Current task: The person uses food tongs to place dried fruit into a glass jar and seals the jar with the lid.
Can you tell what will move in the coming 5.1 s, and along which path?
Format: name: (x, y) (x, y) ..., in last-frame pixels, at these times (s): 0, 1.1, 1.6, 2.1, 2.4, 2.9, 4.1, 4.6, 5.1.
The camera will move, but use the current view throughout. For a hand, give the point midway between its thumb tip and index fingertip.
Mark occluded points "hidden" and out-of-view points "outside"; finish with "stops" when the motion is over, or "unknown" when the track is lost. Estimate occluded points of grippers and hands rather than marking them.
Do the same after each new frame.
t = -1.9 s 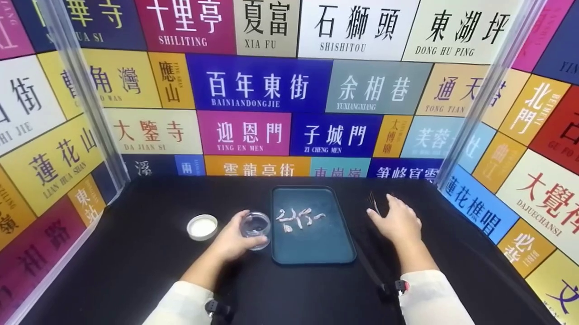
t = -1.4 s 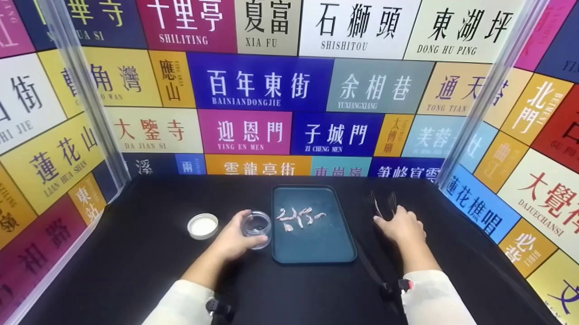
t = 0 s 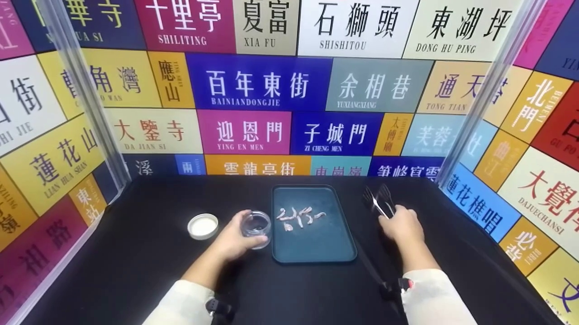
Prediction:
metal food tongs with black tips: (383, 204) (346, 206) (339, 216) (338, 216) (337, 215) (325, 203) (284, 217) (284, 214) (308, 203)
pinkish dried fruit strip: (320, 215) (320, 215) (319, 214) (317, 213) (317, 210) (300, 196) (253, 208) hidden hidden
right hand: (395, 207) (359, 208) (353, 217) (354, 218) (353, 215) (338, 207) (298, 219) (301, 216) (322, 204)

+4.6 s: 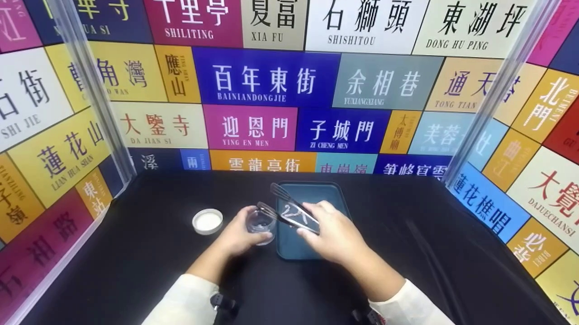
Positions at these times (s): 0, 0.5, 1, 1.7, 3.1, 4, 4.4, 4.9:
metal food tongs with black tips: (289, 210) (314, 200) (322, 208) (327, 216) (328, 213) (307, 207) (292, 211) (286, 212)
pinkish dried fruit strip: (314, 216) (314, 216) hidden hidden (316, 210) (290, 201) (272, 205) hidden
right hand: (306, 212) (327, 201) (339, 210) (345, 217) (345, 215) (322, 211) (307, 215) (300, 216)

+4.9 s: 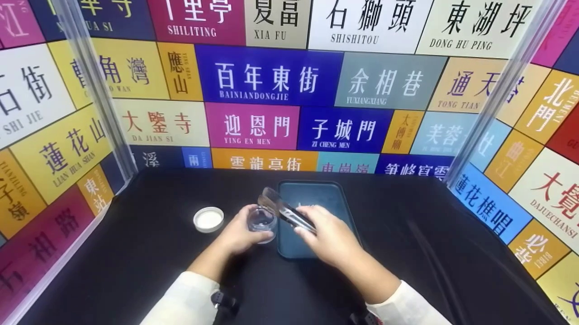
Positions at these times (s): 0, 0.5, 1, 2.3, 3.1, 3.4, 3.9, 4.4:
metal food tongs with black tips: (288, 211) (293, 205) (316, 199) (324, 214) (328, 213) (329, 210) (329, 205) (326, 201)
pinkish dried fruit strip: (305, 208) (305, 208) (305, 208) (305, 208) (305, 207) (306, 203) (307, 197) (302, 192)
right hand: (301, 215) (308, 208) (331, 201) (340, 215) (342, 215) (343, 212) (344, 208) (340, 204)

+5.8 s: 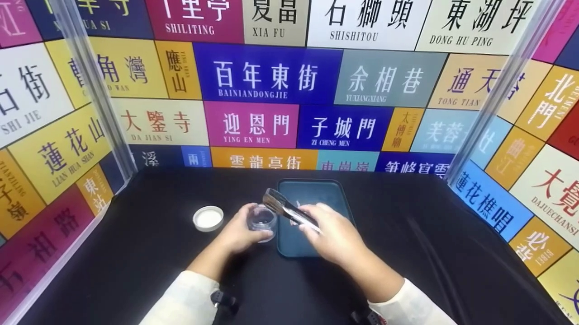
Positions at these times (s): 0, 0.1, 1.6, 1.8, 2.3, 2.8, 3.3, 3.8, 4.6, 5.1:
metal food tongs with black tips: (290, 209) (290, 208) (317, 214) (318, 216) (324, 215) (324, 211) (320, 206) (306, 205) (288, 213) (287, 211)
pinkish dried fruit strip: hidden hidden hidden hidden (312, 212) (310, 208) (306, 201) hidden hidden hidden
right hand: (305, 213) (305, 212) (334, 216) (335, 217) (339, 216) (339, 213) (334, 208) (320, 209) (302, 216) (301, 213)

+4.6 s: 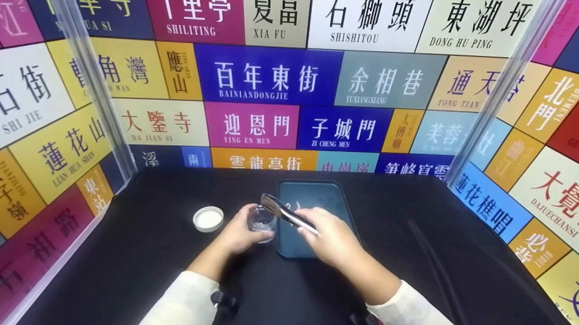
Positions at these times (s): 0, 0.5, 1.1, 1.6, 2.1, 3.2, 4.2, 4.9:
metal food tongs with black tips: (289, 214) (287, 212) (303, 206) (309, 217) (311, 222) (314, 221) (313, 205) (295, 210)
pinkish dried fruit chunk: (294, 222) (294, 222) (294, 222) (294, 222) hidden (299, 220) (296, 202) (274, 204)
right hand: (302, 216) (302, 214) (319, 207) (324, 216) (327, 223) (330, 223) (326, 207) (309, 212)

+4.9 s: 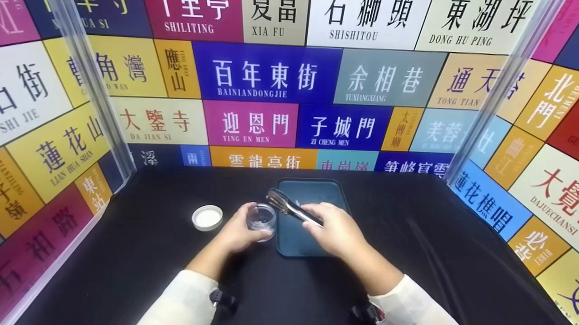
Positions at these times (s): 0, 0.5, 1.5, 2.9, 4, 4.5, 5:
metal food tongs with black tips: (294, 209) (285, 212) (285, 210) (313, 203) (316, 211) (314, 207) (310, 203)
pinkish dried fruit chunk: (273, 202) (261, 207) hidden hidden hidden hidden hidden
pinkish dried fruit strip: (297, 205) (297, 205) (297, 205) (297, 205) (295, 206) (291, 199) (285, 194)
right hand: (308, 211) (299, 214) (299, 211) (331, 207) (332, 214) (330, 210) (326, 206)

